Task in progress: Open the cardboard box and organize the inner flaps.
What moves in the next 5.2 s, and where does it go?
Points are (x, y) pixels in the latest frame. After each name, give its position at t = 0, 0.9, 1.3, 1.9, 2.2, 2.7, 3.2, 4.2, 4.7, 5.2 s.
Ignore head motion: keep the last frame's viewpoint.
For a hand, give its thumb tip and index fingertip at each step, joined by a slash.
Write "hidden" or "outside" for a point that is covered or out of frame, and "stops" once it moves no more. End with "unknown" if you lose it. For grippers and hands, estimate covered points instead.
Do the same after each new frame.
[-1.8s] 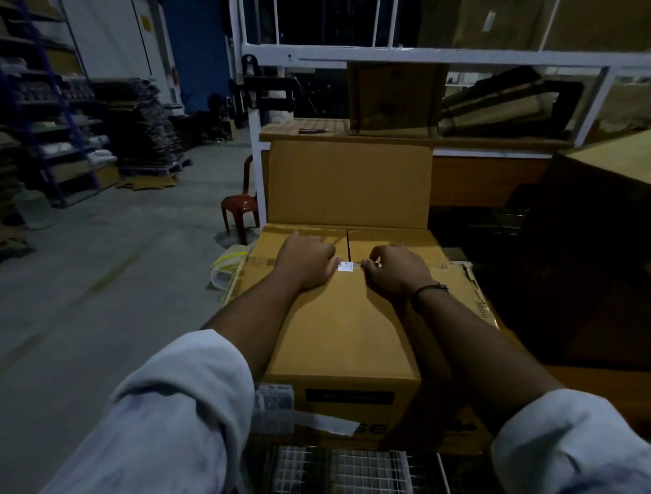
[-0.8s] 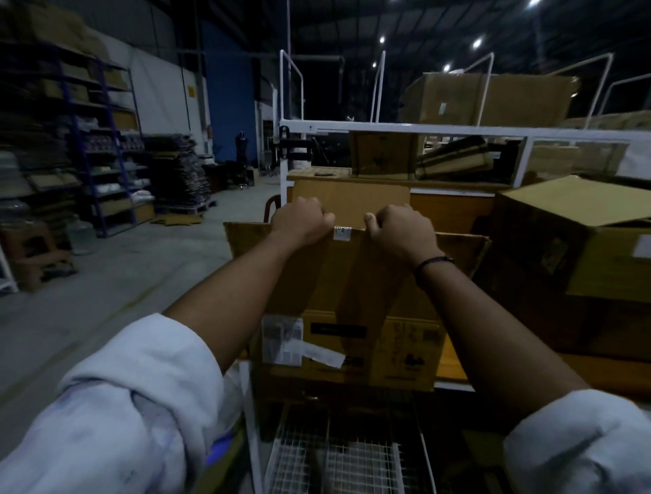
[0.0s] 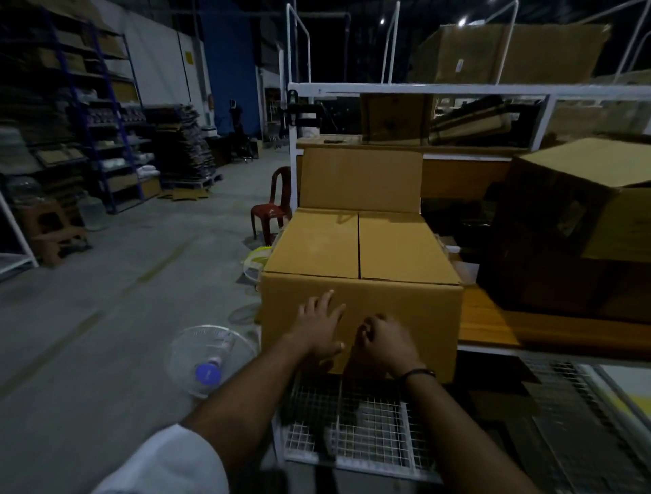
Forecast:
large brown cardboard box: (361, 270) (342, 255) (336, 256) (341, 269) (340, 266) (353, 266) (363, 262) (358, 263) stops
left hand: (342, 344)/(341, 303) (310, 246)/(315, 231) (288, 254)/(277, 237) (310, 246)/(306, 227) (384, 242)/(382, 219) (452, 267)/(453, 250) (419, 270)/(409, 282) (346, 300)/(333, 277) (320, 306)/(307, 273) (325, 303)/(307, 277)
right hand: (363, 332)/(365, 329) (288, 184)/(293, 177) (261, 217)/(264, 219) (345, 254)/(349, 257) (403, 220)/(415, 213) (460, 257)/(471, 255) (422, 269)/(424, 267) (363, 299)/(377, 279) (388, 305)/(407, 282) (391, 304)/(408, 286)

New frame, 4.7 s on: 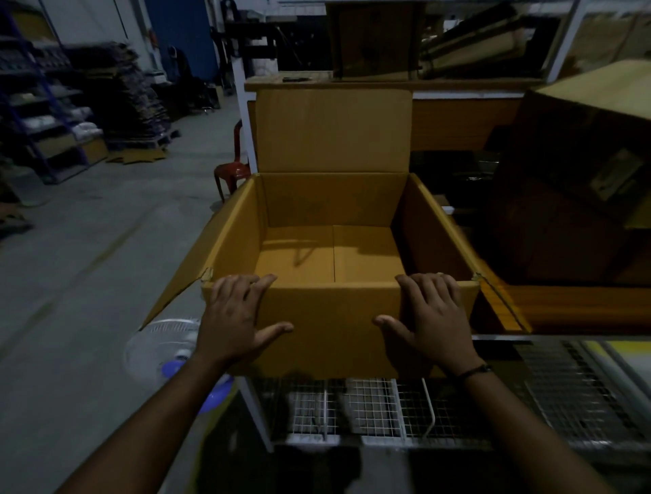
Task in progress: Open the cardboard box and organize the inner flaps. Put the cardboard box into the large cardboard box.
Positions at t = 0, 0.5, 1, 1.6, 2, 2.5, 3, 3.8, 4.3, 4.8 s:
large brown cardboard box: (336, 260) (339, 260) (344, 255) (316, 310) stops
cardboard box with two white labels: (595, 143) (595, 143) (595, 143) (595, 143) (595, 143) (595, 143) outside outside outside outside
left hand: (290, 322)/(269, 275) (295, 319)/(269, 281) (279, 318)/(240, 274) (350, 321)/(319, 278) (451, 319)/(431, 272) (605, 276)/(585, 229) outside (598, 162)/(616, 110) (609, 169)/(604, 109) (601, 174)/(596, 112)
right hand: (382, 314)/(405, 279) (385, 312)/(407, 283) (408, 303)/(454, 260) (406, 303)/(443, 265) (482, 321)/(512, 292) outside outside outside outside outside

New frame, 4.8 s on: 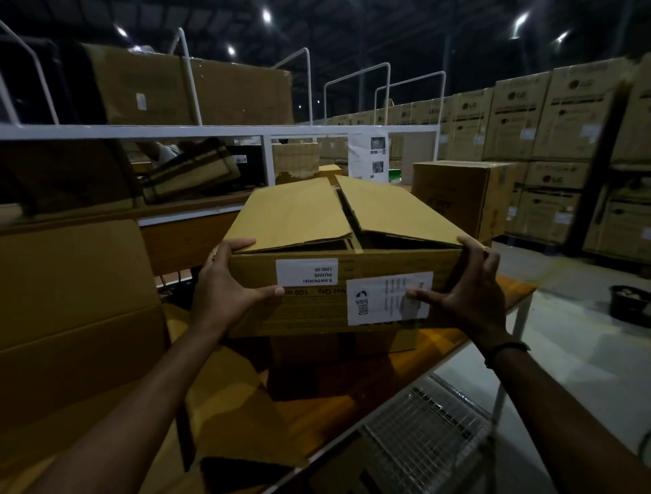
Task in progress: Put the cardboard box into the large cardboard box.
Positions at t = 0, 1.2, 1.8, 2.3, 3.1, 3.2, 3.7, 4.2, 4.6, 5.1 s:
cardboard box with two white labels: (346, 260) outside outside outside outside outside outside outside outside outside
left hand: (282, 290)/(252, 239) outside outside outside outside outside/(36, 477) (171, 482)/(168, 434) (178, 479)/(178, 426) outside/(118, 454) outside
right hand: (411, 289)/(456, 240) outside/(129, 352) outside/(108, 387) outside/(119, 419) outside/(19, 456) (85, 463)/(83, 401) (208, 401)/(222, 389) (210, 416)/(213, 410) (151, 416)/(164, 387) outside

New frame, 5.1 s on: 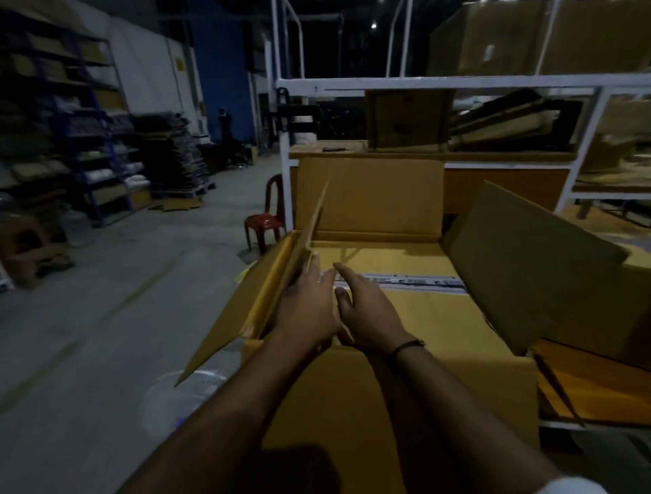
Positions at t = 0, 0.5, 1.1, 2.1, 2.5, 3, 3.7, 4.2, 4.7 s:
cardboard box with two white labels: (397, 290) (364, 288) (362, 290) (365, 294) (363, 294) (371, 291) (357, 320) (362, 319) (362, 319)
left hand: (336, 299)/(334, 260) (251, 324)/(236, 286) (266, 305)/(236, 299) (307, 287)/(276, 279) (315, 273)/(286, 251) (343, 221)/(316, 247) (345, 411)/(340, 319) (342, 406)/(332, 337) (332, 390)/(312, 340)
right hand: (339, 287)/(337, 260) (242, 310)/(236, 289) (311, 304)/(319, 301) (359, 291)/(376, 295) (359, 266)/(378, 262) (387, 234)/(395, 245) (355, 423)/(362, 316) (369, 408)/(383, 330) (396, 398)/(419, 343)

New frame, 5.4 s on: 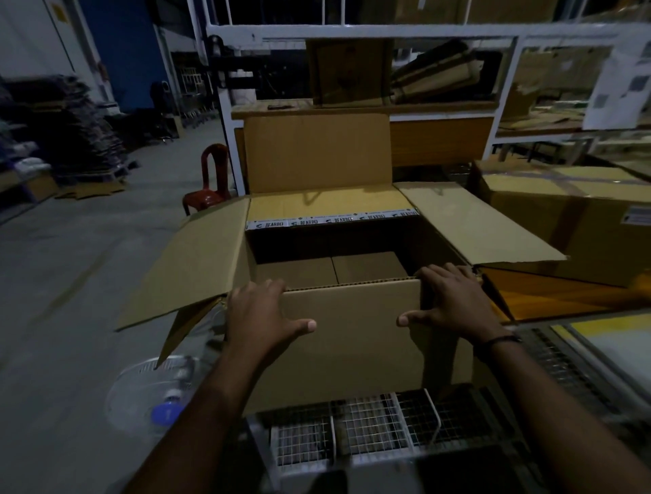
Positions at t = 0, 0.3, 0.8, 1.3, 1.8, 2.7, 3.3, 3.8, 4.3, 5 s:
cardboard box with two white labels: (341, 265) (342, 267) (340, 268) (339, 272) (334, 268) (325, 247) (327, 250) (326, 247) (325, 249) (330, 257)
left hand: (320, 318)/(289, 293) (367, 303)/(341, 286) (366, 298)/(348, 275) (353, 269)/(347, 294) (333, 208)/(320, 189) (284, 183)/(263, 157) (273, 191)/(266, 161) (271, 190)/(261, 163) (271, 192)/(264, 160) (342, 212)/(331, 184)
right hand: (397, 320)/(415, 276) (396, 320)/(416, 276) (339, 236)/(352, 256) (326, 244)/(335, 247) (348, 208)/(356, 187) (365, 179)/(376, 154) (361, 180)/(386, 151) (361, 179)/(384, 147) (359, 177)/(383, 145) (391, 195)/(405, 173)

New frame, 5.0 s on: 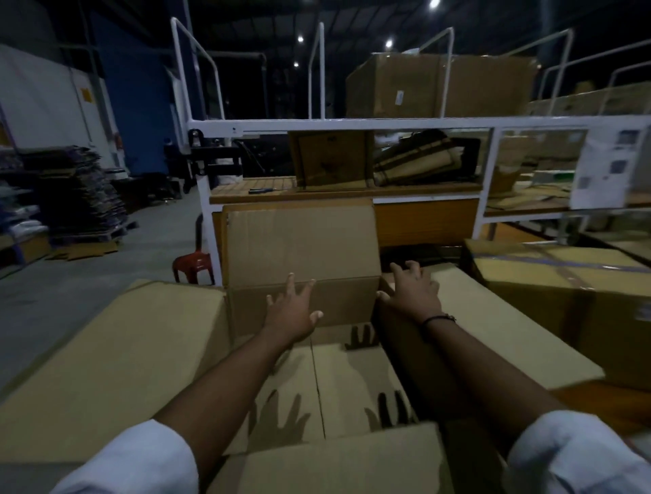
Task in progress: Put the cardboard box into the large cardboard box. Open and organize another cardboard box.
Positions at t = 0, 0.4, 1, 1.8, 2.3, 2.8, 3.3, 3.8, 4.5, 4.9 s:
cardboard box with crossed tape: (570, 300) (570, 300) (598, 307) (594, 298) (592, 298) (608, 300) (616, 305) (648, 291) (608, 283) (634, 289)
left hand: (321, 312)/(310, 278) (401, 329)/(391, 297) (531, 307)/(514, 278) (548, 317)/(523, 277) (555, 314)/(526, 281) (568, 322)/(538, 291) (584, 342)/(560, 303) (604, 293)/(582, 258) (571, 272)/(535, 258) (589, 269)/(534, 255)
right hand: (378, 292)/(392, 267) (462, 314)/(480, 287) (565, 311)/(575, 290) (591, 318)/(597, 283) (597, 310)/(601, 284) (628, 314)/(634, 289) outside outside (648, 272)/(647, 250) outside

